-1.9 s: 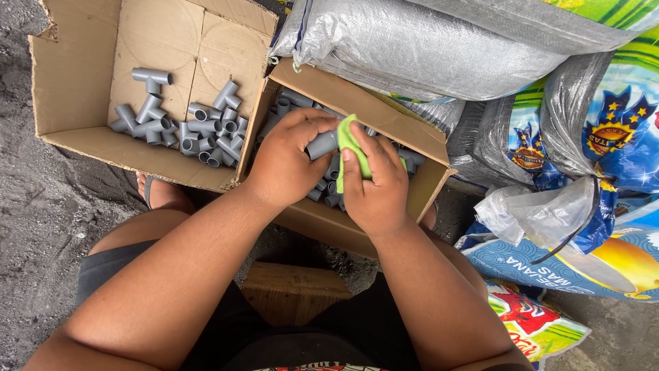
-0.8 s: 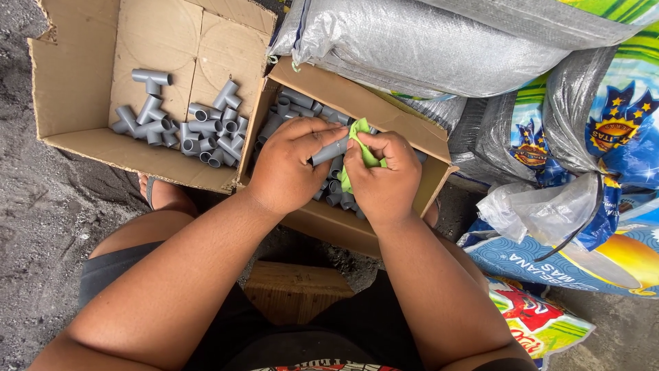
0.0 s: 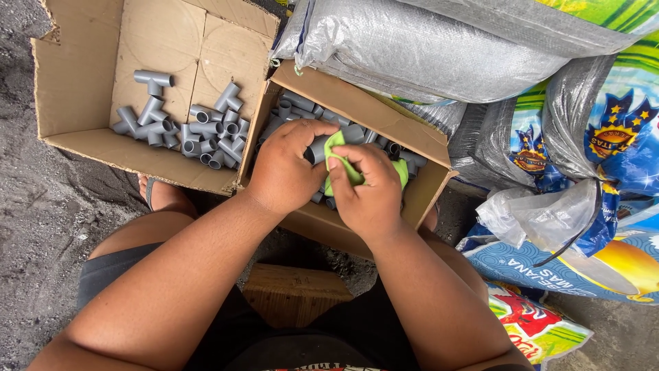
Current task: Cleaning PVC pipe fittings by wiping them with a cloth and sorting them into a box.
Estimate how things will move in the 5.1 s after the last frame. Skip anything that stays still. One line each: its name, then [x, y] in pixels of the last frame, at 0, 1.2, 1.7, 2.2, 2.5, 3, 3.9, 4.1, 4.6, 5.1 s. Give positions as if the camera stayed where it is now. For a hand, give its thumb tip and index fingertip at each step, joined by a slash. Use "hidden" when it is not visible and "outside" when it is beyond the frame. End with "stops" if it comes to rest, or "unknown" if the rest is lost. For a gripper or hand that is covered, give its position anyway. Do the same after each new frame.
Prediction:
green cloth: [340, 159] [340, 163] [354, 157] [346, 159] [320, 167] [332, 155] [356, 182] [360, 175] [345, 181] [305, 169]
gray PVC tee fitting: [329, 144] [318, 153] [330, 154] [318, 156] [299, 161] [307, 144] [352, 140] [355, 142] [321, 137] [293, 162]
left hand: [334, 152]/[336, 127] [332, 162]/[334, 123] [332, 159]/[341, 123] [320, 160]/[335, 123] [309, 165]/[317, 133] [319, 158]/[316, 121] [351, 142]/[342, 141] [349, 149]/[350, 155] [326, 132]/[321, 137] [305, 129]/[297, 131]
right hand: [336, 154]/[334, 147] [324, 169]/[326, 144] [341, 157]/[351, 136] [328, 156]/[335, 136] [295, 171]/[309, 140] [319, 159]/[326, 127] [367, 153]/[357, 141] [367, 152]/[364, 146] [353, 152]/[346, 135] [300, 188]/[297, 152]

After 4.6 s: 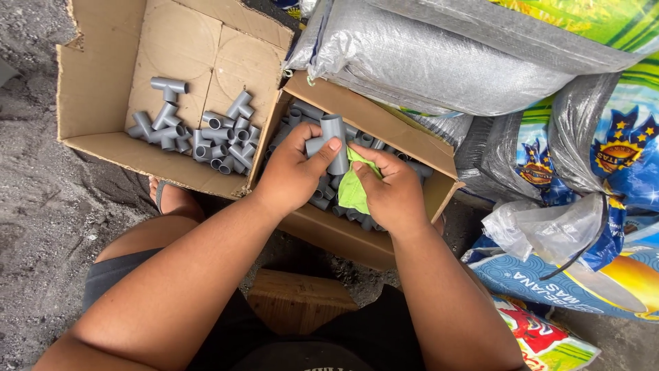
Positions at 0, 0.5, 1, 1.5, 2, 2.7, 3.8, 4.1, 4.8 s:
green cloth: [353, 188] [315, 175] [363, 190] [378, 186] [377, 176] [365, 178] [373, 177] [383, 178] [384, 180]
gray PVC tee fitting: [332, 144] [303, 169] [306, 175] [309, 182] [329, 172] [315, 176] [323, 168] [345, 174] [339, 174]
left hand: [336, 140]/[331, 144] [316, 137]/[308, 138] [308, 117]/[316, 139] [320, 120]/[327, 145] [332, 128]/[334, 153] [314, 128]/[328, 152] [328, 130]/[326, 152] [354, 141]/[353, 169] [352, 142]/[346, 142]
right hand: [361, 160]/[356, 144] [310, 194]/[308, 159] [288, 217]/[300, 164] [301, 215]/[312, 160] [326, 199]/[347, 145] [304, 195]/[321, 145] [310, 196]/[335, 138] [336, 192]/[362, 139] [326, 194]/[346, 152]

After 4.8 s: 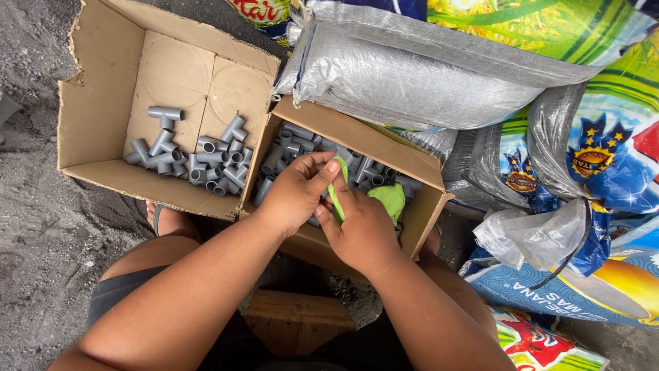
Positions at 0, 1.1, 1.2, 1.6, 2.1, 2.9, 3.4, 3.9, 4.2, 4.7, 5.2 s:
green cloth: [369, 196] [299, 188] [292, 196] [310, 197] [351, 198] [337, 212] [329, 194] [316, 199] [325, 191] [324, 198] [350, 209]
gray PVC tee fitting: [325, 192] [283, 154] [279, 145] [300, 147] [340, 164] [332, 166] [308, 177] [301, 177] [301, 180] [316, 168] [350, 174]
left hand: [335, 160]/[331, 160] [285, 161]/[282, 135] [276, 158]/[276, 134] [293, 160]/[295, 141] [337, 177]/[333, 148] [334, 166]/[335, 148] [319, 185]/[320, 154] [307, 184]/[298, 170] [313, 183]/[300, 171] [315, 182]/[303, 174] [339, 185]/[334, 189]
right hand: [313, 212]/[331, 170] [275, 215]/[302, 146] [271, 218]/[293, 155] [287, 221]/[313, 156] [316, 216]/[360, 156] [322, 210]/[339, 165] [323, 193]/[312, 169] [301, 184]/[303, 178] [318, 177]/[314, 165] [315, 187]/[312, 166] [345, 188]/[343, 176]

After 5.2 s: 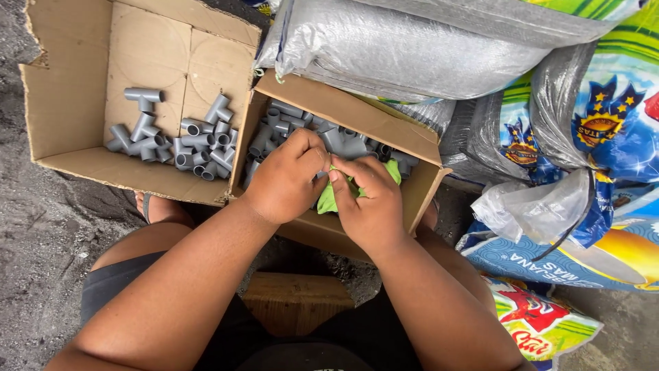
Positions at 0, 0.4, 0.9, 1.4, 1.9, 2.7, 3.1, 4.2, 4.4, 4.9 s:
green cloth: [338, 191] [350, 189] [344, 188] [326, 184] [301, 177] [302, 176] [332, 177] [335, 175] [320, 180] [293, 175]
gray PVC tee fitting: [338, 153] [345, 152] [337, 152] [314, 160] [280, 151] [286, 149] [317, 151] [313, 140] [306, 136] [278, 145]
left hand: [327, 165]/[321, 169] [342, 162]/[340, 172] [328, 156]/[327, 167] [319, 167]/[319, 150] [294, 158]/[283, 137] [259, 125]/[282, 151] [297, 133]/[319, 169] [315, 148]/[313, 148] [310, 151]/[306, 143] [276, 148]/[278, 156]
right hand: [332, 168]/[329, 156] [360, 166]/[358, 153] [352, 168]/[349, 155] [323, 169]/[321, 152] [300, 151]/[294, 137] [303, 153]/[295, 139] [333, 156]/[332, 138] [330, 157]/[327, 150] [321, 157]/[319, 153] [298, 148]/[290, 140]

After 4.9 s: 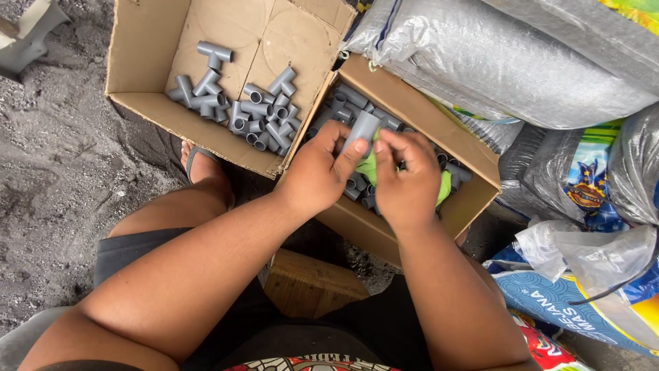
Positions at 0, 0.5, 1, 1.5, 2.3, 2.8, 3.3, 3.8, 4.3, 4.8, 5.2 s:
green cloth: [373, 167] [344, 181] [358, 163] [364, 171] [475, 198] [516, 224] [506, 225] [490, 223] [481, 220] [478, 215] [469, 213]
gray PVC tee fitting: [361, 134] [344, 135] [321, 132] [268, 117] hidden hidden hidden hidden hidden hidden hidden
left hand: [361, 137]/[355, 144] [319, 124]/[327, 146] [299, 122]/[321, 130] [269, 126]/[265, 128] [359, 179]/[354, 167] [396, 192]/[383, 171] [387, 201]/[378, 174] [345, 177]/[341, 157] [352, 166]/[315, 131] [378, 175]/[358, 138] [352, 180]/[343, 163]
right hand: [385, 141]/[381, 132] [328, 165]/[322, 153] [357, 142]/[351, 131] [372, 144]/[374, 133] [588, 164]/[599, 156] [624, 209]/[637, 201] [584, 200]/[590, 194] [555, 193]/[558, 186] [541, 191]/[545, 184] [543, 190]/[541, 182] [534, 189]/[534, 178]

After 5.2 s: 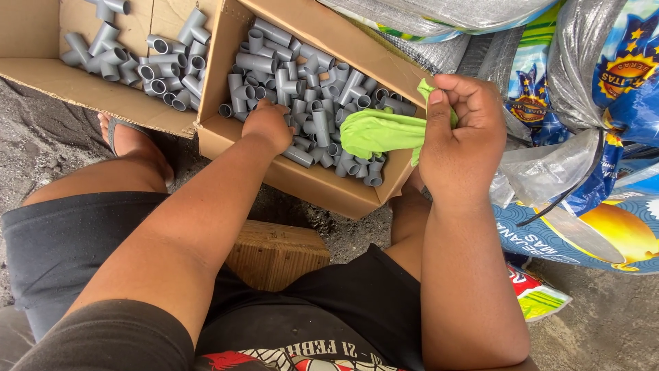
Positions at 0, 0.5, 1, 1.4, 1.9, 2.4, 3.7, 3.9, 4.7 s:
green cloth: [385, 132] [375, 128] [334, 110] [323, 92] [319, 88] [290, 108] [337, 85] [360, 106] [347, 104]
gray PVC tee fitting: hidden [323, 71] [298, 75] [308, 53] [305, 43] [288, 49] [312, 75] [317, 63] [294, 51]
left hand: [293, 131]/[283, 113] [320, 55]/[314, 57] [312, 97]/[296, 61] [310, 71]/[301, 42] [301, 36]/[299, 26] [283, 65]/[268, 43] [297, 80]/[309, 58] [290, 69]/[308, 59] [283, 55]/[296, 45]
right hand: [449, 90]/[447, 76] [400, 96]/[408, 69] [342, 87]/[344, 76] [334, 72]/[332, 40] [333, 60]/[326, 34] [300, 74]/[297, 63] [341, 67]/[337, 51] [307, 93]/[304, 75] [296, 86]/[293, 73]

